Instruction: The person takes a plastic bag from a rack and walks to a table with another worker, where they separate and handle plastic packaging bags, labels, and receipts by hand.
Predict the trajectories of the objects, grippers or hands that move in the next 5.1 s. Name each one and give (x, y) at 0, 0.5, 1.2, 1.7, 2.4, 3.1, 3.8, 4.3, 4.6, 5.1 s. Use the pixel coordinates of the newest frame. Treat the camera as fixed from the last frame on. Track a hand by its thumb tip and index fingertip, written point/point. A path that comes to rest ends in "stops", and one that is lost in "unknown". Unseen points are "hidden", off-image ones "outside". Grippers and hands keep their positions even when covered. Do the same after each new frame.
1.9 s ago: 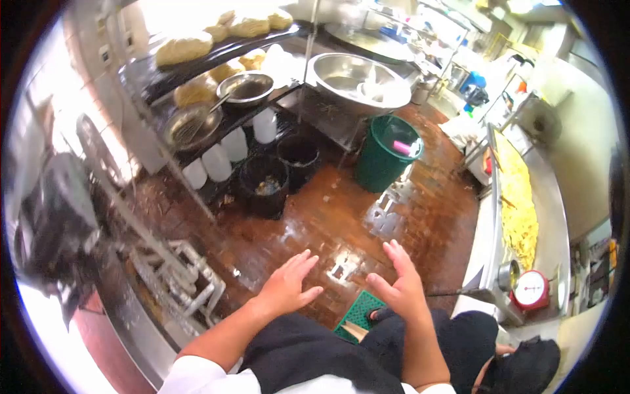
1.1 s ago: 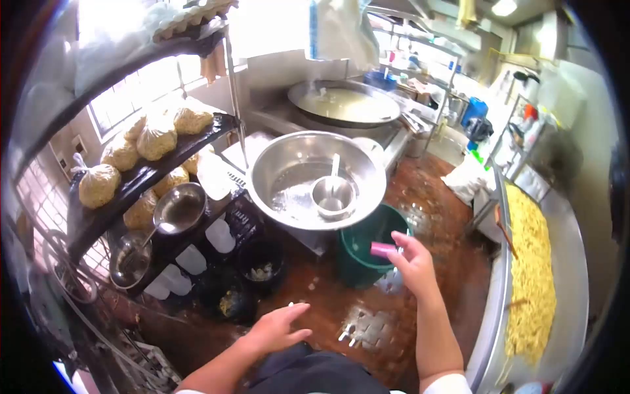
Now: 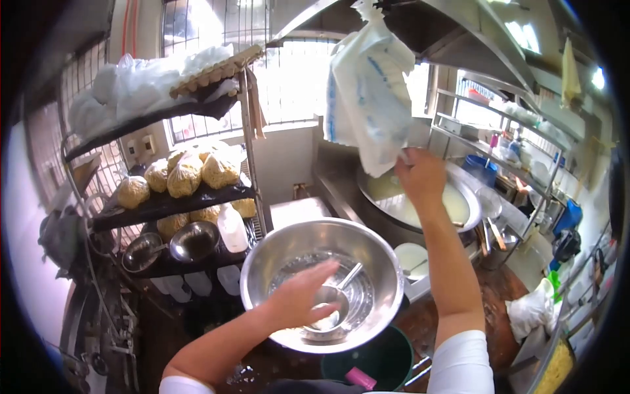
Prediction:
white plastic bag with blue print: hidden hidden hidden hidden (379, 111) (333, 254) (129, 349) (78, 332) (58, 342) hidden
bundle of white plastic bags: (369, 94) (367, 87) (361, 89) (366, 78) (354, 77) (368, 104) hidden hidden hidden hidden
left hand: (336, 308)/(336, 264) (341, 140)/(348, 139) (348, 137)/(349, 136) (349, 130)/(348, 127) (354, 133)/(349, 133) (281, 228)/(326, 228) (104, 348)/(125, 346) (78, 349)/(82, 347) unknown
right hand: (400, 162)/(406, 153) (366, 146)/(370, 124) (375, 114)/(374, 110) (372, 120)/(372, 111) (412, 88)/(404, 88) (327, 309)/(341, 302) (146, 363)/(152, 352) (87, 335)/(90, 326) (62, 338)/(64, 332) unknown

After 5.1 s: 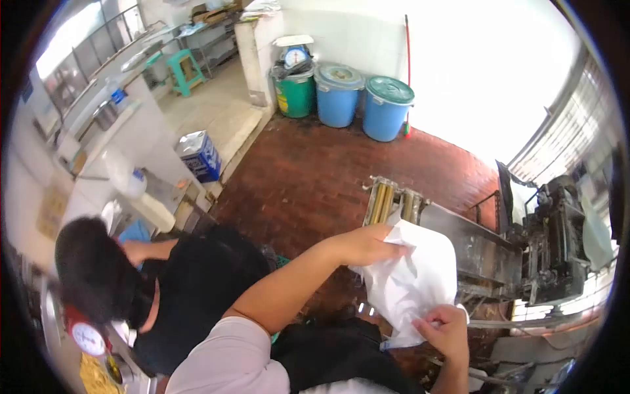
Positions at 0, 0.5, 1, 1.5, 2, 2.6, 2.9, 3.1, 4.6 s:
white plastic bag with blue print: (413, 278) (369, 156) (294, 111) (250, 77) (199, 65) (198, 40) (198, 39) (200, 35) (194, 22)
blue strip of printed labels: hidden hidden hidden (193, 26) (193, 26) (193, 26) (193, 26) (193, 26) (191, 12)
left hand: (404, 253)/(407, 251) (342, 127)/(346, 128) (267, 90)/(273, 94) (226, 72)/(230, 78) (185, 66)/(187, 71) (186, 41)/(186, 44) (185, 40)/(186, 42) (187, 33)/(188, 34) (190, 19)/(190, 20)
right hand: (413, 325)/(428, 325) (409, 165)/(422, 159) (315, 102)/(317, 105) (262, 62)/(264, 62) (205, 49)/(206, 51) (205, 28)/(206, 30) (204, 29)/(205, 30) (207, 26)/(208, 28) (190, 10)/(190, 10)

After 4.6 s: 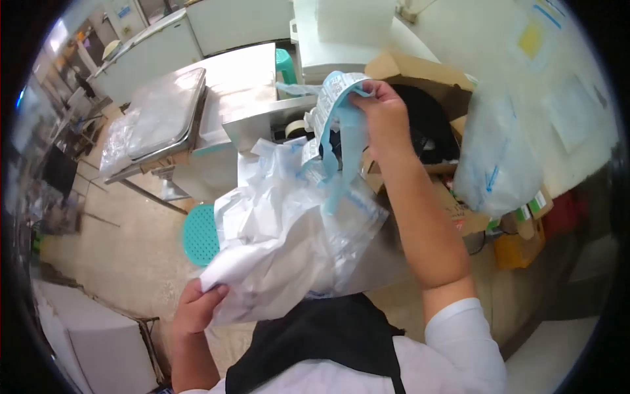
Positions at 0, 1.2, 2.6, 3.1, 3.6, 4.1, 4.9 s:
white plastic bag with blue print: (271, 264) (292, 262) stops
blue strip of printed labels: (337, 123) (312, 183) (306, 224) (329, 194) (316, 216) (314, 215) (304, 207)
left hand: (224, 291)/(229, 275) (269, 228)/(271, 215) (267, 195)/(273, 189) (279, 202)/(275, 174) (313, 214)/(352, 233) (308, 174)/(304, 179) (295, 232)/(296, 227)
right hand: (350, 92)/(354, 86) (332, 147)/(333, 136) (353, 225)/(344, 227) (397, 182)/(388, 186) (346, 231)/(337, 219) (312, 272)/(303, 263) (320, 224)/(330, 218)

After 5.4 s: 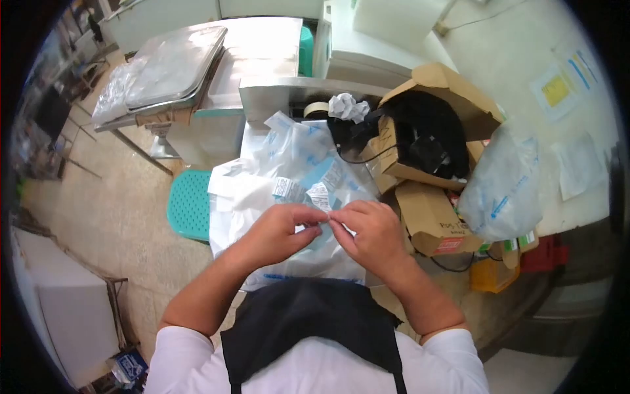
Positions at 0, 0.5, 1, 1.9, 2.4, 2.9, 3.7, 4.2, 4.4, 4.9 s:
white plastic bag with blue print: (310, 261) (310, 261) (310, 261) (310, 261) (310, 261) (310, 261) (310, 261) (310, 261) (310, 261) (364, 231)
blue strip of printed labels: (315, 189) (304, 173) (305, 172) (303, 182) stops
small white printed label: (327, 212) (393, 167) (330, 220) (330, 235) (332, 233) hidden hidden hidden hidden hidden
left hand: (320, 233)/(325, 221) (289, 138)/(295, 129) (285, 136)/(291, 128) (287, 221)/(304, 200) (316, 266)/(325, 252) (319, 273)/(325, 254) (319, 275)/(327, 255) (310, 275)/(316, 255) (309, 272)/(315, 253) (332, 237)/(338, 196)
right hand: (336, 226)/(337, 219) (407, 171)/(403, 168) (339, 222)/(339, 217) (340, 242)/(334, 238) (347, 238)/(338, 230) (352, 228)/(359, 212) outside (354, 222)/(356, 217) (354, 225)/(355, 220) (416, 223)/(415, 226)

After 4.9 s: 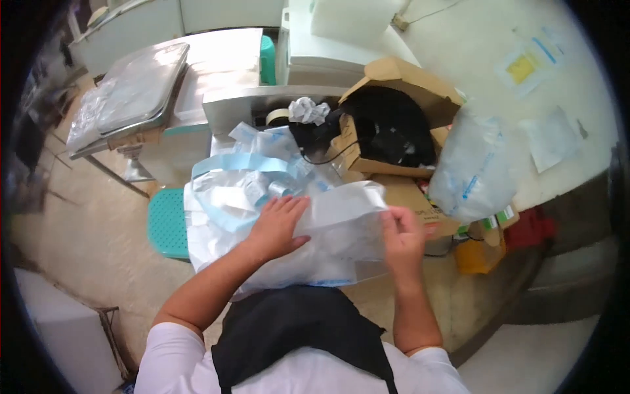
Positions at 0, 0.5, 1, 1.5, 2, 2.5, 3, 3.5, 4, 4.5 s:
white plastic bag with blue print: (330, 227) (407, 258) (433, 272) (511, 198) hidden hidden hidden hidden hidden hidden
blue strip of printed labels: (246, 182) (246, 182) (246, 182) (246, 182) (246, 182) (246, 182) (246, 182) (246, 182) (271, 192) (267, 193)
stuffed translucent plastic bag: (472, 169) (472, 169) (472, 169) (472, 169) (459, 177) (472, 172) (470, 167) stops
left hand: (305, 238)/(305, 198) (365, 238)/(364, 212) (467, 234)/(469, 179) (507, 194)/(518, 176) (491, 131)/(494, 134) (477, 130)/(488, 121) (211, 239)/(206, 211) (253, 227)/(247, 210) (278, 182)/(288, 168) (259, 209)/(270, 202)
right hand: (383, 214)/(384, 216) (435, 210)/(427, 203) (482, 207)/(476, 200) (517, 204)/(524, 179) (485, 158)/(482, 148) (542, 123)/(533, 116) (329, 262)/(329, 258) (306, 247)/(306, 244) (303, 188)/(307, 181) (302, 174)/(300, 172)

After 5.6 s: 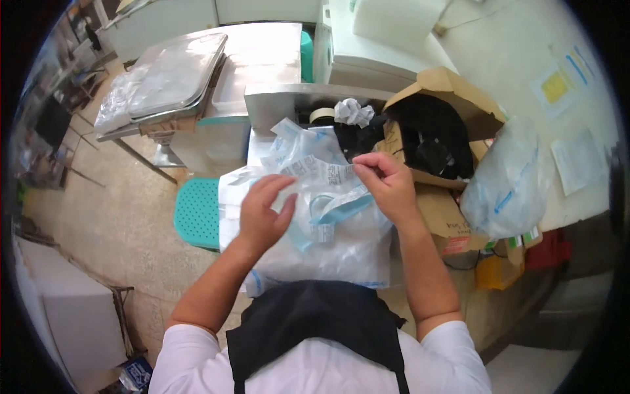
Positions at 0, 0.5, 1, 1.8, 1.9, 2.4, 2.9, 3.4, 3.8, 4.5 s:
blue strip of printed labels: (325, 192) (305, 209) (346, 169) (319, 224) (311, 222) (325, 212) (320, 223) (323, 217) (318, 216) (306, 204)
small white printed label: hidden hidden hidden hidden hidden (324, 203) (321, 210) (331, 209) (387, 218) (370, 228)
left hand: (290, 195)/(290, 183) (283, 251)/(292, 241) unknown
right hand: (359, 171)/(358, 165) (335, 233)/(332, 204) (320, 211)/(335, 159) (349, 194)/(346, 174) (334, 197)/(328, 178) (349, 215)/(347, 196) (333, 225)/(334, 213) (345, 214)/(346, 208) (388, 221)/(387, 217) (369, 231)/(370, 226)

